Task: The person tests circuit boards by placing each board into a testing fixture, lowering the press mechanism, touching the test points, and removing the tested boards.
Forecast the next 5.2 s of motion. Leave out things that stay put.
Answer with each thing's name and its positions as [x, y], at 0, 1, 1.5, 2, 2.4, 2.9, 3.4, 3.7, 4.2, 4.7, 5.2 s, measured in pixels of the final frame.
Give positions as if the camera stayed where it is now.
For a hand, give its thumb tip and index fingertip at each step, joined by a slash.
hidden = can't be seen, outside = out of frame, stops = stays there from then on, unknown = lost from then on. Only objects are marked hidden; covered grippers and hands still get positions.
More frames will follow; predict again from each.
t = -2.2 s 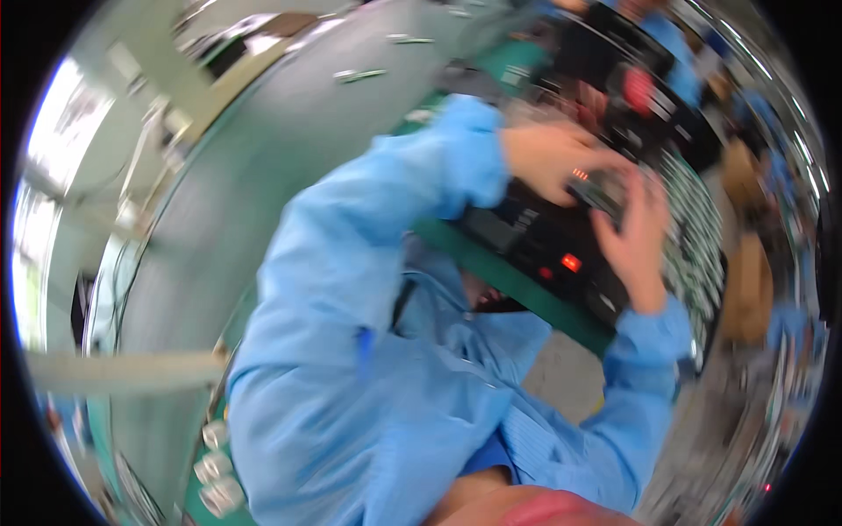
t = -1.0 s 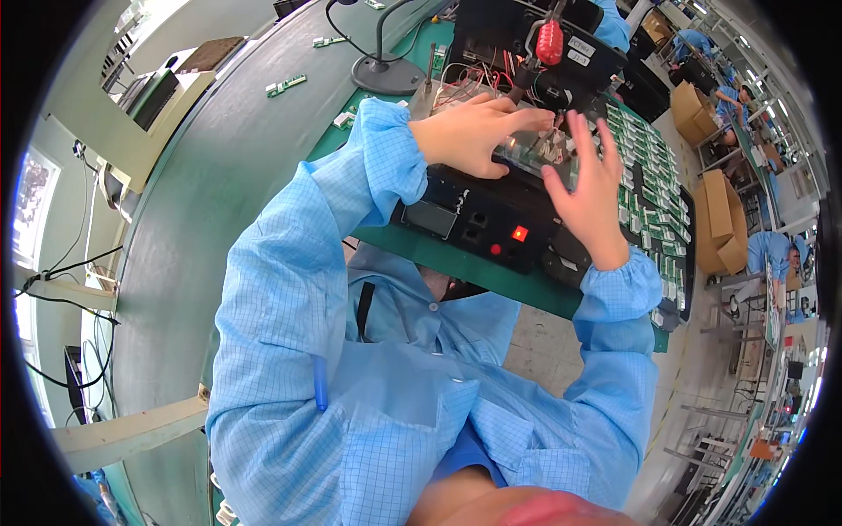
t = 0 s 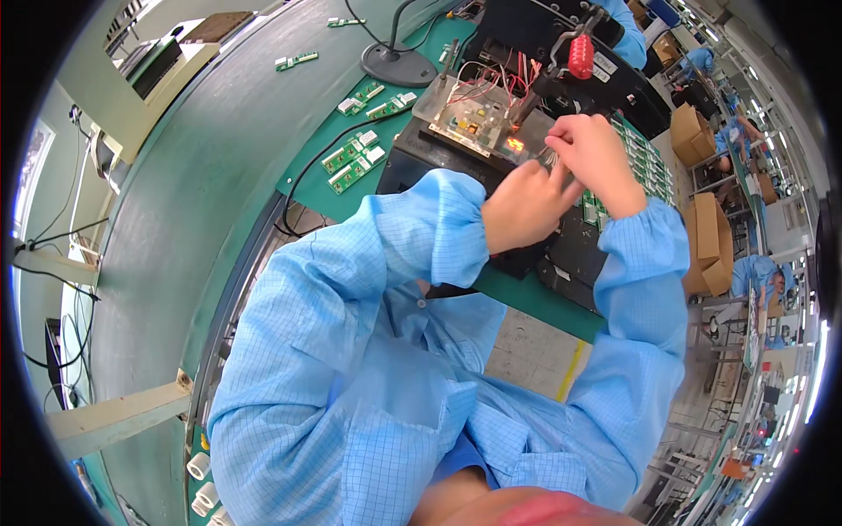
green circuit board with white connectors: hidden hidden hidden hidden hidden [541, 164] [541, 164] [541, 164] [553, 171] [461, 107] [338, 50]
press lever with red handle: [580, 55] [580, 55] [580, 55] [580, 55] [580, 55] [586, 61] [603, 30] [594, 19] hidden hidden hidden
clear acrylic press plate with wires: [497, 124] [497, 124] [497, 124] [497, 124] [497, 124] [497, 124] [519, 114] stops
left hand: [551, 211]/[573, 177] [585, 169]/[575, 153] [584, 207]/[580, 191] [576, 223]/[579, 200] [534, 262]/[543, 247] [510, 273]/[517, 266] [500, 213]/[508, 202] [521, 171]/[526, 144] [512, 157]/[522, 137] [483, 166]/[498, 150] [348, 51]/[340, 49]
right hand: [552, 142]/[554, 136] [556, 128]/[563, 121] [557, 128]/[561, 122] [551, 146]/[554, 139] [605, 125]/[608, 111] [577, 81]/[587, 44] outside outside/[616, 1] [532, 334]/[568, 352] [555, 451]/[593, 450] [550, 333]/[574, 350]

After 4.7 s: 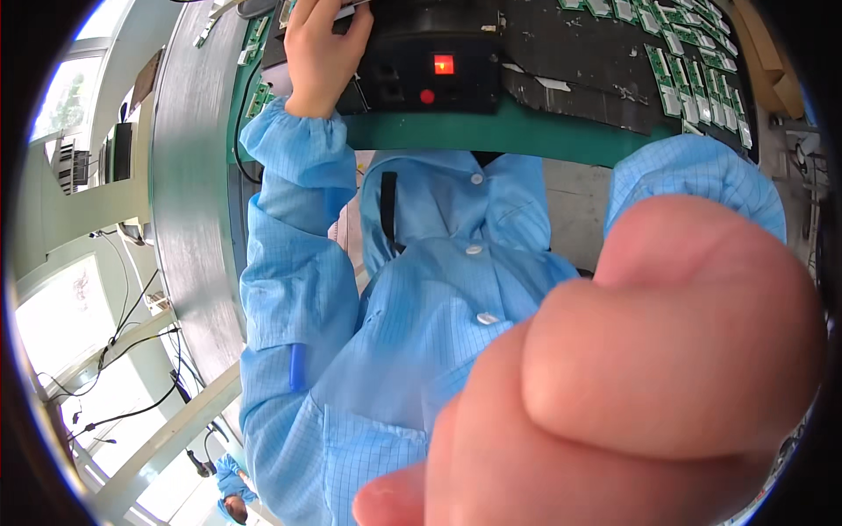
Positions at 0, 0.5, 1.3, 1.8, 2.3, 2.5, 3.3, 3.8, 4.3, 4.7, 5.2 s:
green circuit board with white connectors: [241, 9] [136, 83] outside [188, 122] [173, 110] stops
left hand: [359, 16]/outside [171, 53]/[170, 54] outside [195, 121]/[200, 115] [181, 118]/[188, 96] [209, 98]/[219, 73] [351, 184]/[367, 172] [362, 148]/[425, 135] [344, 147]/[412, 126] [349, 160]/[384, 140] [329, 172]/[320, 153]
right hand: [456, 424]/[503, 453] [438, 204]/[512, 222] [535, 88]/[549, 119] [523, 90]/[540, 122] [536, 90]/[547, 120] [517, 89]/[523, 112] [373, 171]/[363, 149] [379, 197]/[379, 159] [369, 178]/[363, 159] [392, 177]/[355, 160] outside

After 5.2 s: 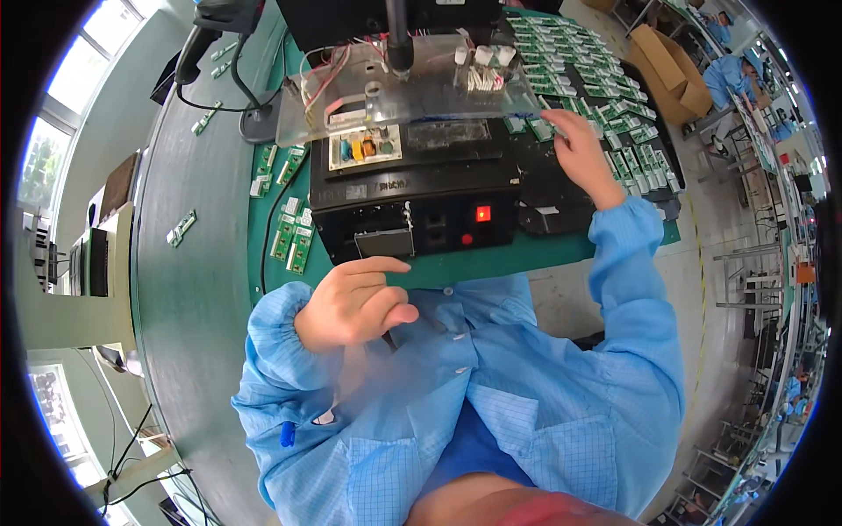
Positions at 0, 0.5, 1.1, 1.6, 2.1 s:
green circuit board with white connectors: [539, 126] [536, 186] [489, 163] [432, 128] [428, 131]
left hand: [412, 312]/[401, 297] [416, 300]/[429, 292] [430, 301]/[437, 296] [435, 302]/[442, 293] [436, 301]/[446, 292]
right hand: [559, 132]/[544, 116] [544, 195]/[537, 181] [499, 169]/[498, 149] [433, 126]/[433, 114] [434, 138]/[434, 122]

